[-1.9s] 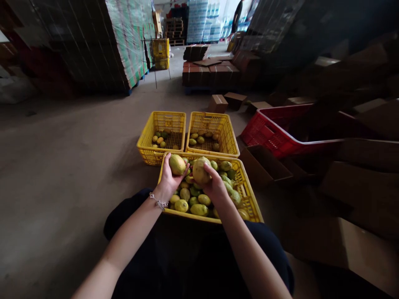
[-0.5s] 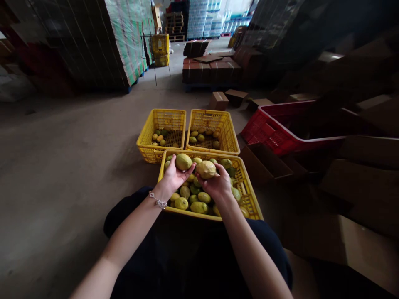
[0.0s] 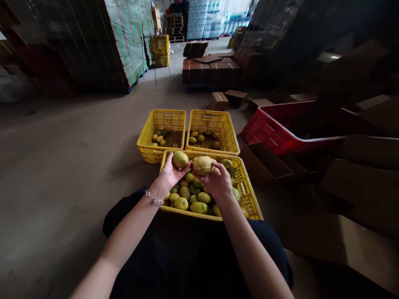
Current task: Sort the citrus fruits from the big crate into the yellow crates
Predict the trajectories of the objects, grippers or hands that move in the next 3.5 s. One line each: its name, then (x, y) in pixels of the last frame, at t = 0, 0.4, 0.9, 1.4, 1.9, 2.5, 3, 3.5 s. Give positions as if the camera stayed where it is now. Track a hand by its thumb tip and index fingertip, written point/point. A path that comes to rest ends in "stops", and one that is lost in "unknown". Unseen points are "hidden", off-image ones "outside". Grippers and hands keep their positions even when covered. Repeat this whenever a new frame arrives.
yellow-green lemon: (180, 159) (185, 155) (193, 162) (193, 162) (186, 156) (178, 160) (179, 166) (179, 165)
large pale yellow lemon: (203, 165) (210, 161) (216, 161) (215, 161) (211, 163) (203, 167) (211, 173) hidden
left hand: (173, 152)/(183, 152) (192, 161)/(180, 146) (195, 163)/(186, 154) (204, 171)/(196, 155) (194, 159)/(187, 146) (172, 148)/(178, 151) (172, 158)/(179, 155) (172, 153)/(175, 155)
right hand: (211, 162)/(207, 159) (203, 163)/(216, 155) (207, 167)/(221, 157) (206, 168)/(219, 158) (204, 165)/(215, 152) (208, 162)/(204, 159) (214, 163)/(209, 163) unknown

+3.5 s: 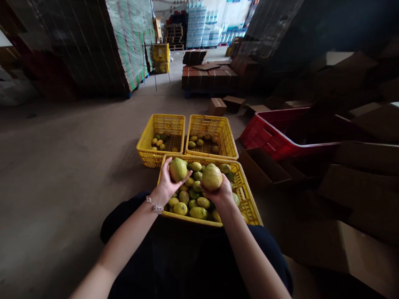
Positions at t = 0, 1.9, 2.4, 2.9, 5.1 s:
left hand: (171, 157)/(174, 159) (178, 157)/(182, 160) (175, 161)/(182, 160) (177, 160)/(186, 160) (172, 162)/(178, 159)

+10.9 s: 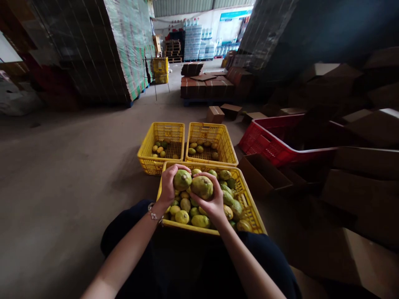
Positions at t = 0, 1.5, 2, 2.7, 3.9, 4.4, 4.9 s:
yellow-green lemon: (182, 179) (185, 183) (182, 182) (183, 182) (185, 175) (189, 173) (188, 175)
large pale yellow lemon: (202, 188) hidden (202, 187) (206, 187) (215, 184) (212, 178) (211, 179)
left hand: (176, 165)/(188, 172) (182, 166)/(189, 172) (178, 167)/(182, 170) (176, 172)/(181, 170) (180, 165)/(184, 155) (184, 164)/(187, 159) (184, 165)/(186, 162)

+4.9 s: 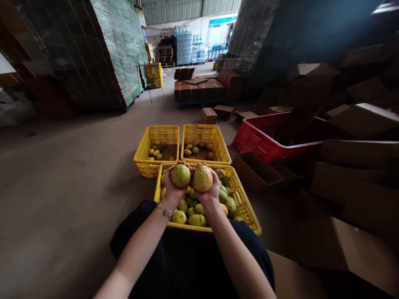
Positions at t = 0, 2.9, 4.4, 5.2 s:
large green lemon: hidden (205, 188) (218, 178) (224, 180)
left hand: (177, 165)/(178, 162) (170, 225)/(169, 217) (178, 222)/(175, 215) (205, 216)/(200, 215)
right hand: (206, 168)/(205, 163) (198, 181)/(201, 180) (219, 162)/(215, 163) (223, 166)/(224, 168)

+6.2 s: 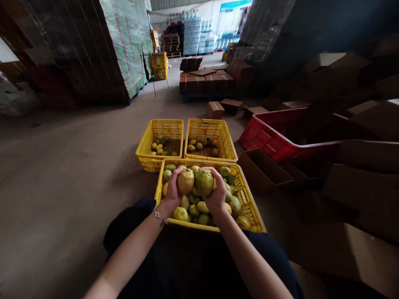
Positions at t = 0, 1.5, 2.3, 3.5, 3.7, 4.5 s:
large green lemon: (204, 183) (196, 179) (200, 183) stops
oval yellow lemon: (185, 181) (179, 175) (181, 179) (178, 179) (182, 179) (179, 175)
left hand: (179, 166)/(184, 170) (174, 166)/(177, 163) (175, 163)/(181, 164) (173, 167)/(177, 168) (180, 167)/(181, 167) (173, 166)/(183, 167)
right hand: (212, 168)/(207, 173) (197, 169)/(196, 168) (204, 168)/(196, 171) (199, 169)/(196, 172) (201, 167)/(197, 172) (202, 170)/(199, 168)

